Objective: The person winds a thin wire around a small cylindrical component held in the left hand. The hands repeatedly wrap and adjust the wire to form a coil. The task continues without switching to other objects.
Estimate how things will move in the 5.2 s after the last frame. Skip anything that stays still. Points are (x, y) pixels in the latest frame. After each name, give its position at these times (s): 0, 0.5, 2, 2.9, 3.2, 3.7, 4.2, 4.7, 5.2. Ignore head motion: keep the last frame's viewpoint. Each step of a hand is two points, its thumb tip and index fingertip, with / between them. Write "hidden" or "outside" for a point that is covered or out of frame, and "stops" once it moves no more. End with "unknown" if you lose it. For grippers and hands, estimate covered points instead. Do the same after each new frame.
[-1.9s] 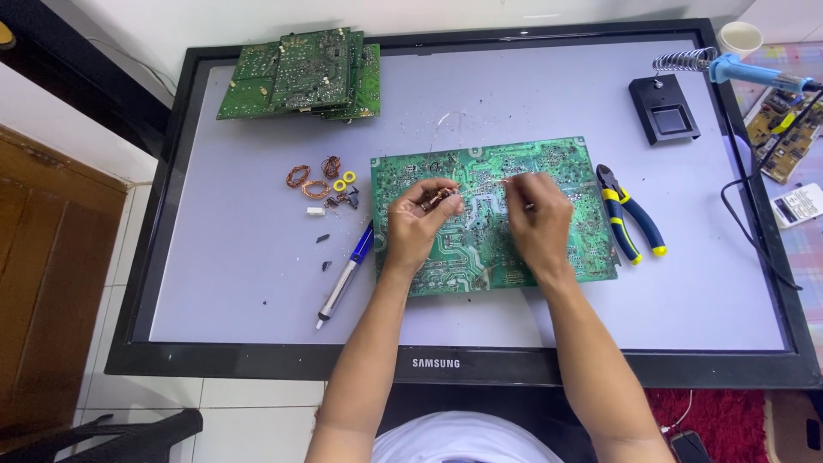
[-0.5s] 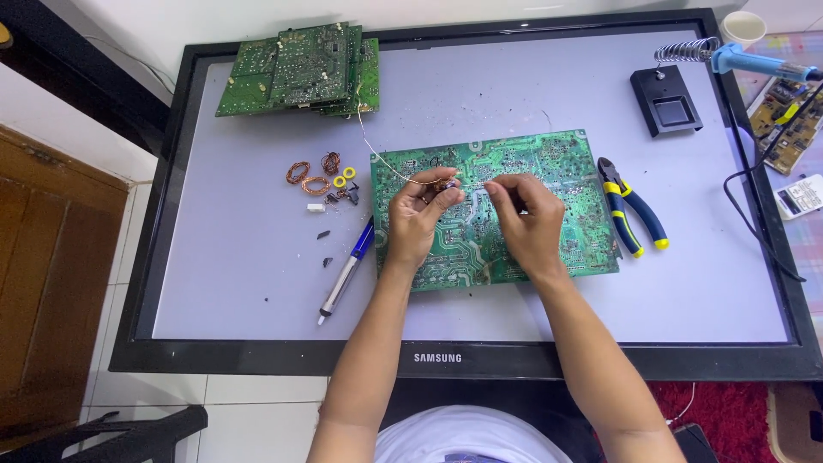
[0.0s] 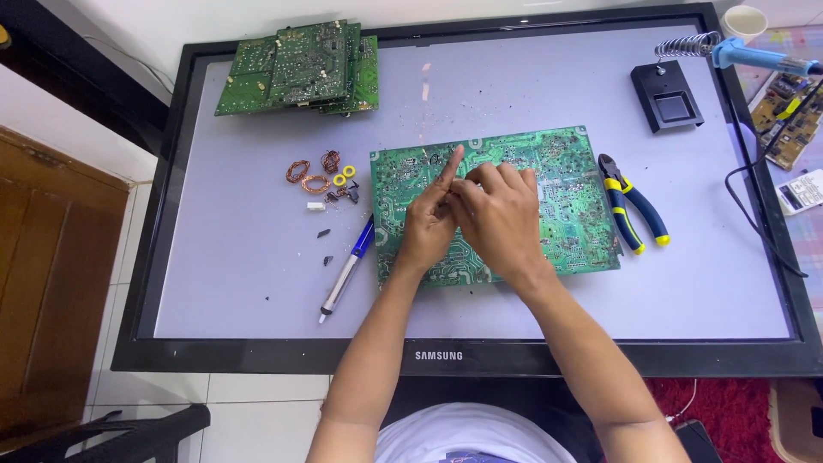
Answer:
small dark core wound with copper wire: (449, 189) (453, 195) (454, 185) (445, 190) (439, 184) (455, 191) (459, 192) (466, 194) (471, 201)
left hand: (462, 200)/(455, 154) (462, 192)/(464, 167) (450, 182)/(454, 171) (459, 193)/(456, 180) (454, 189)/(448, 169) (473, 201)/(462, 177) (473, 202)/(465, 171) (476, 203)/(463, 186) (478, 206)/(477, 190)
right hand: (451, 190)/(456, 190) (520, 154)/(520, 171) (472, 184)/(462, 179) (469, 189)/(448, 173) (533, 163)/(519, 160) (530, 165)/(531, 133) (475, 188)/(480, 189) (478, 181)/(486, 192) (479, 181)/(482, 189)

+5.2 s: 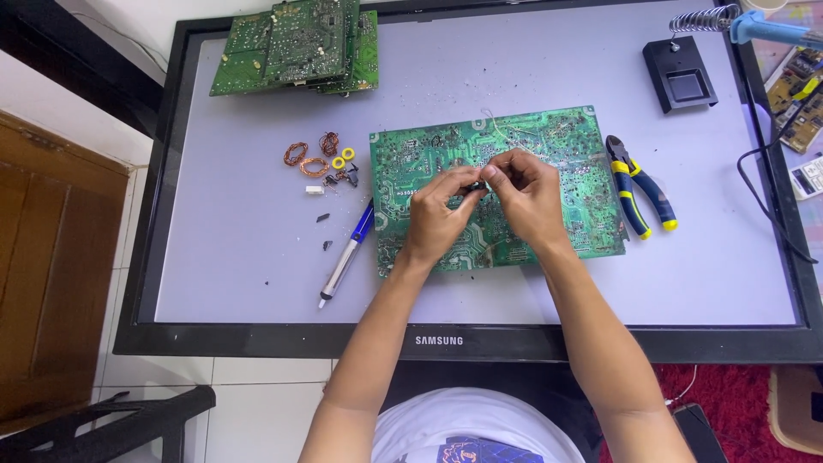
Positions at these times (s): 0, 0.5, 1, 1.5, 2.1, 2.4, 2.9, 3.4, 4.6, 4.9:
small dark core wound with copper wire: (475, 185) (465, 191) (466, 175) (459, 173) (466, 177) (466, 176) (464, 180) (470, 176) (472, 169) (461, 178)
left hand: (481, 191)/(481, 174) (481, 192)/(480, 181) (471, 187)/(467, 157) (468, 185)/(463, 152) (463, 185)/(466, 151) (455, 180)/(464, 149) (445, 186)/(467, 152) (463, 182)/(463, 171) (462, 184)/(472, 158) (472, 187)/(470, 157)
right hand: (483, 165)/(485, 173) (469, 177)/(472, 186) (481, 164)/(485, 162) (481, 178)/(468, 183) (482, 167)/(476, 166) (467, 184)/(468, 166) (470, 187)/(470, 170) (476, 181)/(475, 165) (480, 177)/(482, 159) (474, 176)/(468, 169)

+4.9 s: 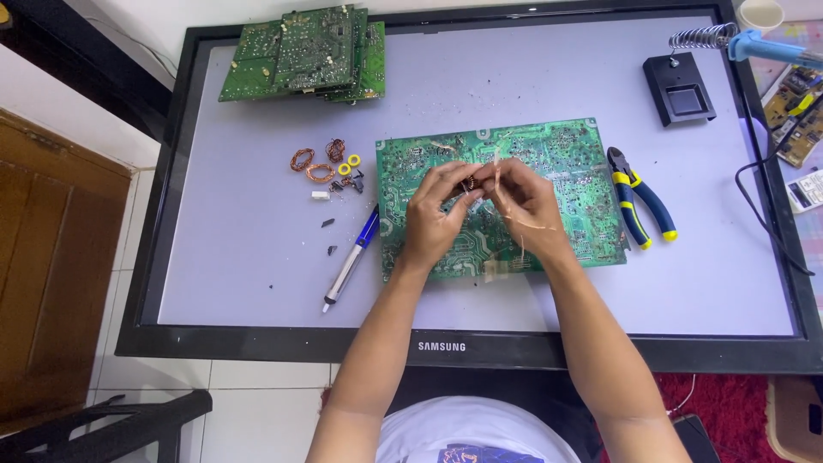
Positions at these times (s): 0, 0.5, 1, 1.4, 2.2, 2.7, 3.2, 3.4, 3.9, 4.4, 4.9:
small dark core wound with copper wire: (467, 185) (447, 177) (445, 176) (440, 172) (466, 189) (471, 189) (462, 188) (475, 192) stops
left hand: (477, 194)/(476, 165) (466, 181)/(449, 162) (464, 179)/(448, 161) (456, 174)/(441, 157) (480, 196)/(472, 170) (473, 199)/(482, 169) (476, 198)/(487, 176) (483, 199)/(483, 162) (483, 198)/(483, 170) stops
right hand: (479, 183)/(474, 177) (494, 182)/(496, 178) (491, 186)/(493, 184) (461, 232)/(455, 228) (486, 181)/(489, 187) (483, 179)/(480, 182) (486, 184)/(481, 183) (488, 182)/(482, 184) (489, 185)/(479, 193) (484, 180)/(477, 187) (485, 176)/(487, 182)

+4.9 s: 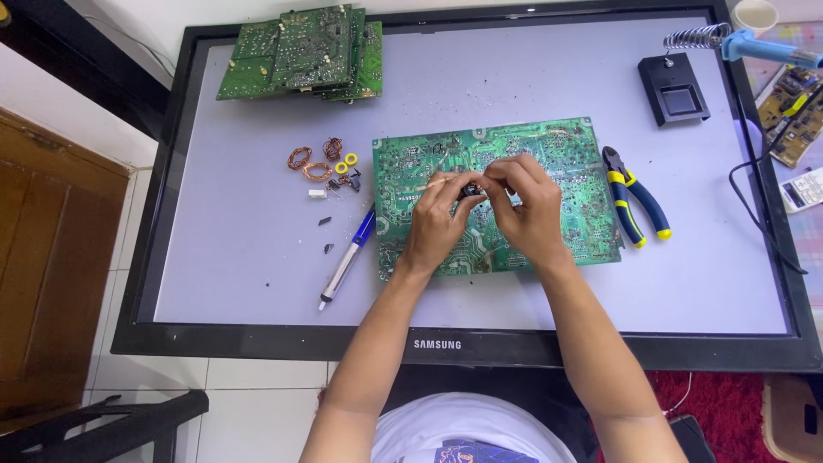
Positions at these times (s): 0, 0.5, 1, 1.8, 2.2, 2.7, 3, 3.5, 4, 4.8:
small dark core wound with copper wire: (471, 189) (458, 180) (455, 180) (463, 183) (465, 186) (465, 182) (471, 187) stops
blue and silver desoldering pump: (348, 255) (348, 255) (348, 255) (348, 255) (348, 255) (348, 255) (348, 255) (363, 221) (351, 208) (351, 208)
left hand: (481, 197)/(478, 174) (467, 190)/(462, 165) (469, 186)/(458, 166) (476, 191)/(463, 175) (474, 194)/(461, 179) (473, 190)/(459, 180) (482, 198)/(467, 184) (482, 196)/(465, 183) (478, 195)/(468, 178) (480, 197)/(476, 179)
right hand: (481, 173)/(483, 179) (478, 179)/(473, 174) (470, 193)/(473, 182) (502, 158)/(507, 186) (479, 165)/(478, 187) (493, 159)/(486, 173) (491, 158)/(486, 162) (482, 161)/(471, 170) (595, 127)/(587, 136) (514, 152)/(518, 154)

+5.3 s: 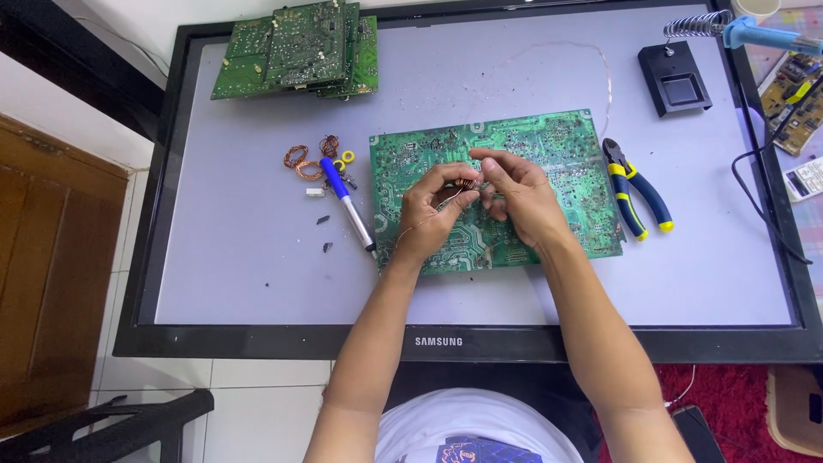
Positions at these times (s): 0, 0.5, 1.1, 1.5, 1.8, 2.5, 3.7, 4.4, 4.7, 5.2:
small dark core wound with copper wire: (465, 185) (459, 184) (462, 184) (460, 177) (455, 178) (451, 176) (458, 187) stops
left hand: (479, 191)/(475, 174) (476, 192)/(470, 172) (480, 194)/(475, 172) (472, 187)/(465, 157) (468, 187)/(459, 158) (465, 184)/(457, 162) (467, 198)/(478, 157) (471, 190)/(469, 164) (470, 193)/(471, 160) (468, 191)/(467, 166)
right hand: (483, 157)/(474, 152) (563, 131)/(557, 133) (511, 146)/(510, 123) (494, 165)/(498, 158) (484, 172)/(488, 175) (469, 186)/(480, 178) (460, 192)/(454, 193) (471, 183)/(472, 179) (474, 185)/(475, 186) (473, 184)/(471, 186)

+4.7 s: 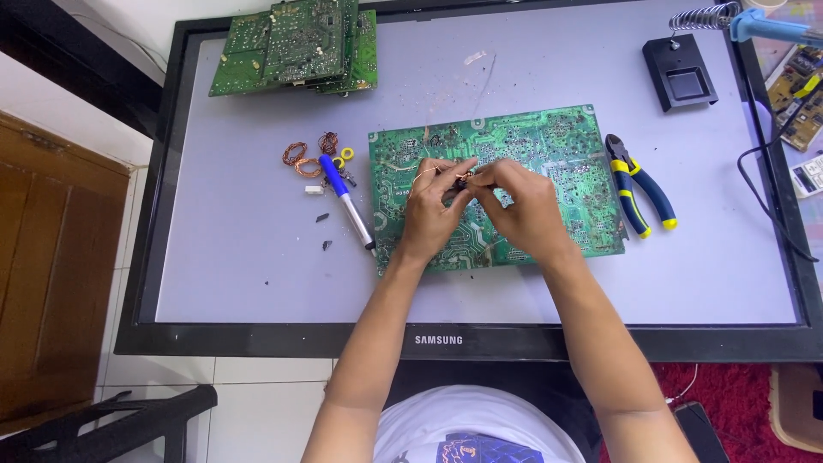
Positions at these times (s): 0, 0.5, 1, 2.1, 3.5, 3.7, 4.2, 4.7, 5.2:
right hand: (475, 183)/(476, 183) (474, 181)/(472, 184) (480, 166)/(484, 168) (482, 156)/(477, 177) (515, 137)/(548, 118) (483, 160)/(475, 178) (549, 126)/(549, 134) (485, 159)/(483, 166) (605, 117)/(593, 123)

